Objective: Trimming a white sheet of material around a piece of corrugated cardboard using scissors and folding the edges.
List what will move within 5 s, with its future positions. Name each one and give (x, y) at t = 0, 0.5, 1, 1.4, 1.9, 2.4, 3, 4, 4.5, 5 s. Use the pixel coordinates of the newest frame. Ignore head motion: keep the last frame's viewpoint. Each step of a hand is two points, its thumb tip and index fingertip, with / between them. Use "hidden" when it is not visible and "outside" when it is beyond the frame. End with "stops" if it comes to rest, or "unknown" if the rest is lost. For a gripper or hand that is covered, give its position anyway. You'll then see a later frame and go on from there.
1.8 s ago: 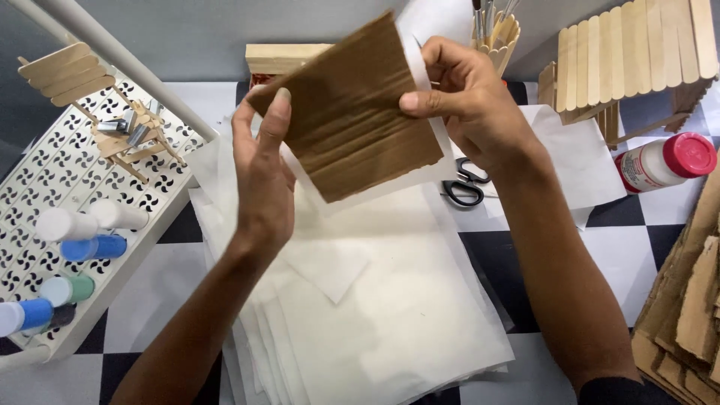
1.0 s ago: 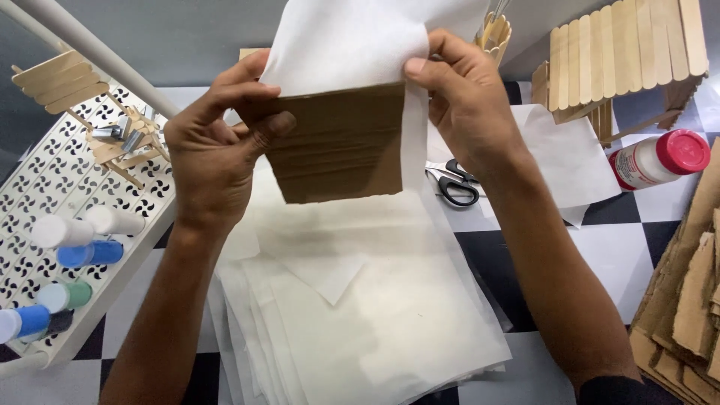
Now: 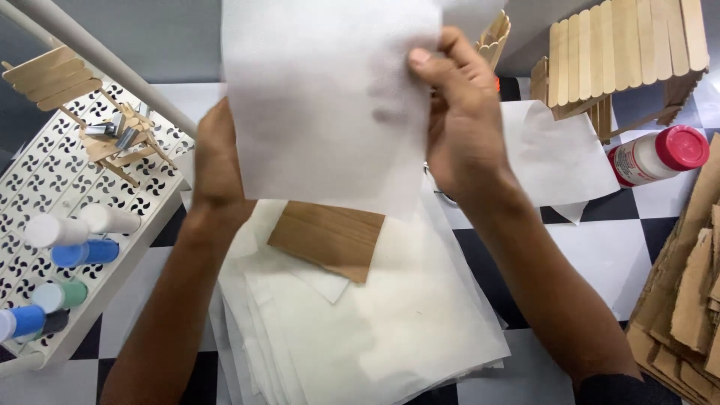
thin white sheet: (332, 96) (311, 119) (323, 120) (321, 130) (332, 136) (332, 142) (333, 145) stops
black-handled scissors: (441, 191) (441, 191) (431, 169) (456, 150) (434, 140) (396, 124) (388, 122) (388, 121) (389, 117) (403, 86)
left hand: (247, 91)/(275, 103) (283, 107)/(275, 69) (288, 108)/(272, 78) (288, 114)/(281, 91) (291, 129)/(271, 98) (300, 136)/(283, 103) (303, 137)/(283, 105) (310, 141)/(299, 112) (310, 141)/(299, 111) (306, 137)/(300, 105)
right hand: (413, 57)/(417, 55) (415, 139)/(438, 159) (465, 170)/(451, 150) (494, 161)/(468, 158) (452, 174)/(441, 159) (410, 159)/(405, 135) (387, 147)/(391, 130) (389, 150)/(394, 136) (384, 156)/(401, 131) (387, 119)/(393, 81)

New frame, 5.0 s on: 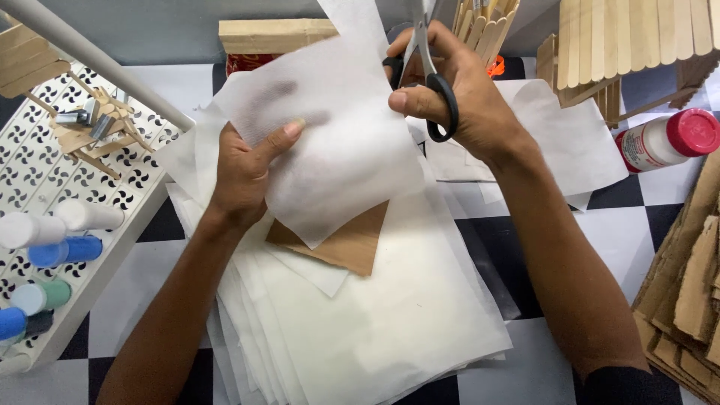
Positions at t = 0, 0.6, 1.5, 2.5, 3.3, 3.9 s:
square corrugated cardboard piece: (343, 239) (343, 239) (343, 239) (343, 239) (342, 214) (303, 227)
thin white sheet: (326, 135) (373, 101) (357, 100) (348, 113) (396, 82) (392, 78)
black-handled scissors: (424, 62) (510, 33) (489, 32) (448, 55) (509, 25) (525, 20)
left hand: (300, 123)/(292, 88) (327, 164)/(332, 118) (297, 139)/(297, 92) (314, 139)/(319, 114) (334, 191)/(301, 131) (271, 140)/(274, 141)
right hand: (389, 102)/(394, 60) (467, 29)/outside (450, 42)/(469, 11) (418, 87)/(431, 36) (460, 55)/outside (470, 48)/outside

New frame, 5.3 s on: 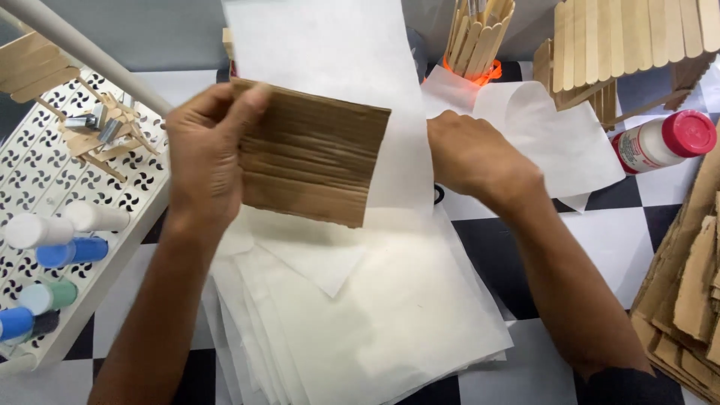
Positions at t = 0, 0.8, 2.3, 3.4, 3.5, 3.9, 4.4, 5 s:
square corrugated cardboard piece: (308, 154) (329, 173) (339, 175) (345, 181) stops
thin white sheet: (343, 96) (337, 101) (326, 105) (327, 112) stops
black-handled scissors: (436, 191) (433, 151) stops
left hand: (267, 91)/(265, 88) (293, 108)/(295, 117) (325, 140)/(279, 93) (330, 253)/(302, 148) (328, 254)/(296, 151) (322, 256)/(297, 152) stops
right hand: (429, 165)/(443, 161) (387, 112)/(395, 78) (375, 210)/(342, 149) (387, 221)/(342, 155) (389, 220)/(344, 157) (393, 217)/(342, 155) (393, 214)/(339, 155) (395, 214)/(343, 160)

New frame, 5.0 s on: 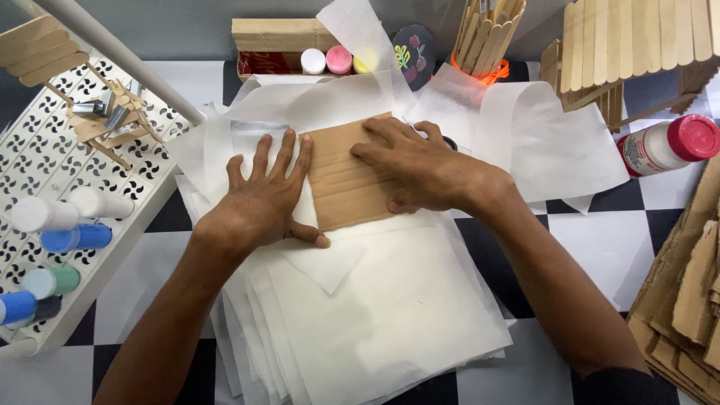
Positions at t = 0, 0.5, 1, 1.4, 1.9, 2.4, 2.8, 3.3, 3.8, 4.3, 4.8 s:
black-handled scissors: (449, 143) (449, 143) (449, 143) (449, 143) (449, 143) (449, 143) (449, 143) (449, 143) (430, 161) (427, 159) (461, 139)
left hand: (324, 248)/(308, 144) (321, 247)/(308, 144) (324, 246)/(307, 145) (325, 245)/(296, 145) (327, 246)/(292, 147) (330, 245)/(291, 146) (339, 219)/(333, 147) (347, 225)/(341, 147) stops
right hand: (399, 209)/(350, 153) (385, 216)/(347, 149) (392, 213)/(346, 151) (371, 223)/(335, 151) (370, 223)/(333, 151) (368, 224)/(334, 153) (367, 224)/(332, 151) (366, 225)/(344, 141) (448, 161)/(436, 159) (441, 178)/(420, 127) (483, 150)/(468, 131)

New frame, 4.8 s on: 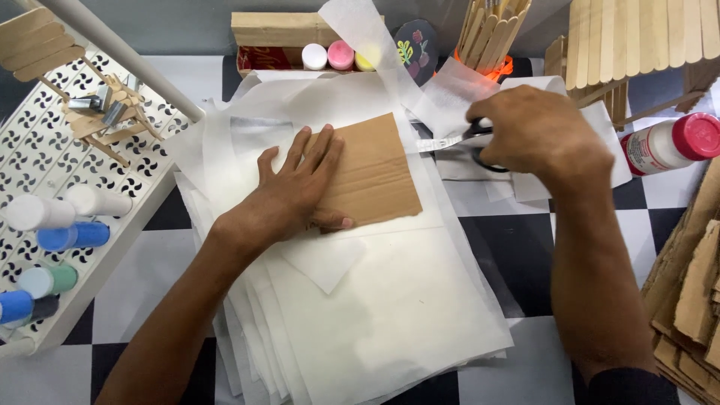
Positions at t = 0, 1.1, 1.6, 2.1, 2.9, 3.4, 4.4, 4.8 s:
square corrugated cardboard piece: (363, 173) (360, 174) (360, 172) (353, 161) (352, 147) (351, 135) (354, 146) (340, 157)
thin white sheet: (340, 104) (339, 111) (342, 106) (342, 84) (344, 57) (355, 45) (350, 53) (343, 63)
black-handled scissors: (464, 138) (377, 107) (379, 107) (420, 80) (451, 61) (463, 55) (460, 55) (445, 64)
left hand: (352, 226)/(341, 145) (322, 143)/(284, 110) (315, 136)/(276, 89) (301, 121)/(262, 72) (294, 105)/(254, 58) (303, 100)/(306, 83) (315, 103)/(332, 105) (307, 107)/(328, 113)
right hand: (486, 150)/(470, 130) (381, 147)/(392, 93) (379, 148)/(393, 89) (379, 102)/(415, 53) (406, 85)/(438, 46) (417, 76)/(449, 43) (412, 82)/(441, 49) (397, 99)/(418, 55)

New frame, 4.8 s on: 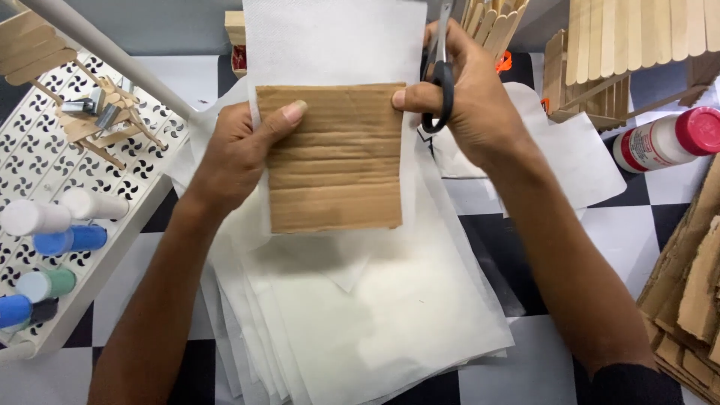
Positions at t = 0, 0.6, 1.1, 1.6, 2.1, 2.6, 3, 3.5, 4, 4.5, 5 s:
square corrugated cardboard piece: (334, 158) (288, 175) (298, 179) (299, 178) (300, 180) (303, 186) (308, 188) (310, 193) (314, 195) (323, 202) (327, 205)
thin white sheet: (335, 62) (311, 84) (323, 89) (322, 87) (322, 90) (327, 93) (330, 95) (336, 97) (338, 103) (345, 114) (348, 124)
black-handled scissors: (440, 62) (463, 139) (436, 139) (427, 135) (422, 134) (417, 137) (411, 137) (404, 136) (399, 135) (394, 138) (390, 139)
left hand: (300, 108)/(322, 113) (261, 122)/(268, 135) (277, 129)/(277, 145) (277, 128)/(280, 142) (278, 129)/(285, 139) (281, 133)/(291, 141) (284, 135)/(296, 144) (290, 138)/(302, 147) (294, 141)/(311, 145) (307, 148)/(316, 162) (314, 151)/(318, 168)
right hand: (391, 98)/(413, 53) (468, 179)/(451, 161) (440, 183)/(439, 162) (439, 184)/(440, 165) (436, 182)/(436, 162) (430, 186)/(434, 167) (423, 185)/(425, 165) (416, 187)/(417, 161) (410, 186)/(412, 166) (409, 191)/(414, 170) (405, 191)/(406, 171)

